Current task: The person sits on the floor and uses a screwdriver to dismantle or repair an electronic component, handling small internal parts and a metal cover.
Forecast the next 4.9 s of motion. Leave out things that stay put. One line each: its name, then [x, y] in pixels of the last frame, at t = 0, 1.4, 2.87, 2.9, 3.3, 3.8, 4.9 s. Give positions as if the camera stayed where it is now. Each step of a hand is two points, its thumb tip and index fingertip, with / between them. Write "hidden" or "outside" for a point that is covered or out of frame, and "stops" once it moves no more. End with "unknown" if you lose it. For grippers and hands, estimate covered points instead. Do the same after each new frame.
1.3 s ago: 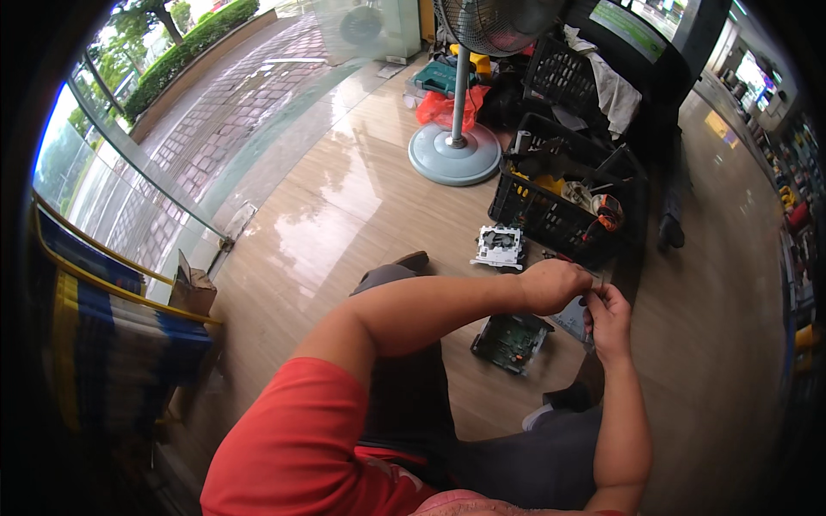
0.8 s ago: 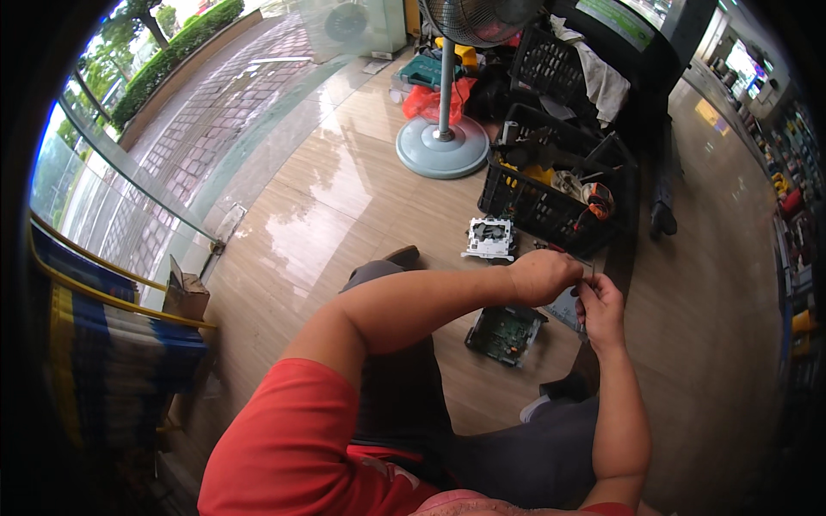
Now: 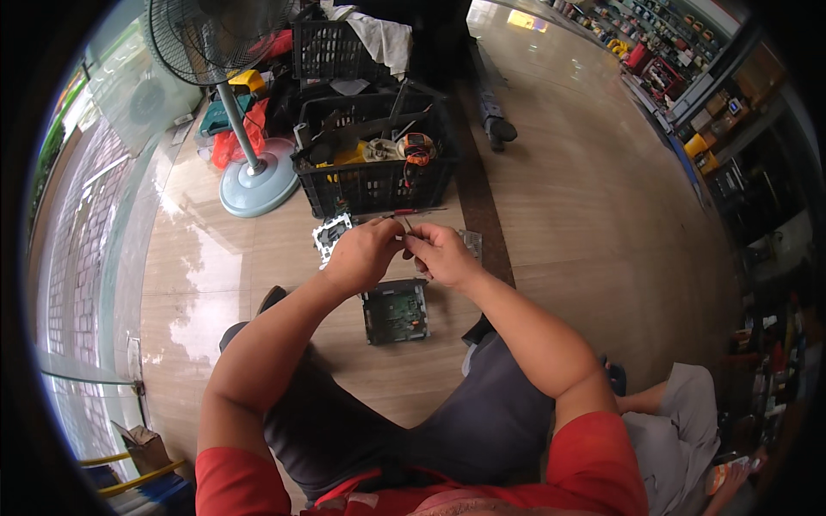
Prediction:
green-handled screwdriver: [416, 243] [425, 232] [427, 253] [430, 251] [420, 249] [420, 246] [416, 285]
small metal part: [400, 237] [409, 226] [400, 239] [404, 238] hidden hidden [395, 282]
left hand: [402, 242]/[397, 237] [400, 249]/[404, 230] [394, 244]/[397, 233] [394, 244]/[396, 235] [387, 238]/[386, 235] [397, 242]/[398, 236] [397, 291]/[390, 276]
right hand: [406, 238]/[403, 243] [413, 228]/[411, 235] [409, 245]/[399, 242] [407, 245]/[398, 243] [394, 243]/[394, 244] [402, 244]/[401, 245] [404, 290]/[403, 295]

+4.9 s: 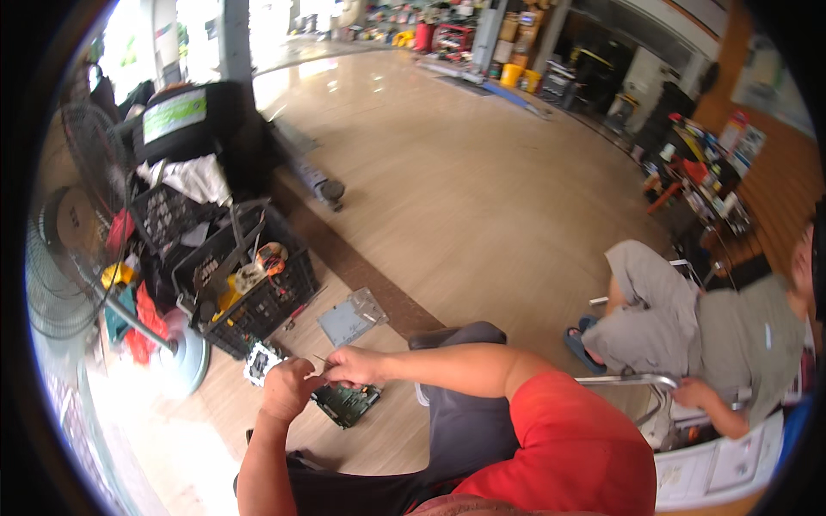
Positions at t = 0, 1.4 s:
green-handled screwdriver: [332, 366] [312, 368]
left hand: [322, 380]/[309, 373] [291, 389]/[292, 386]

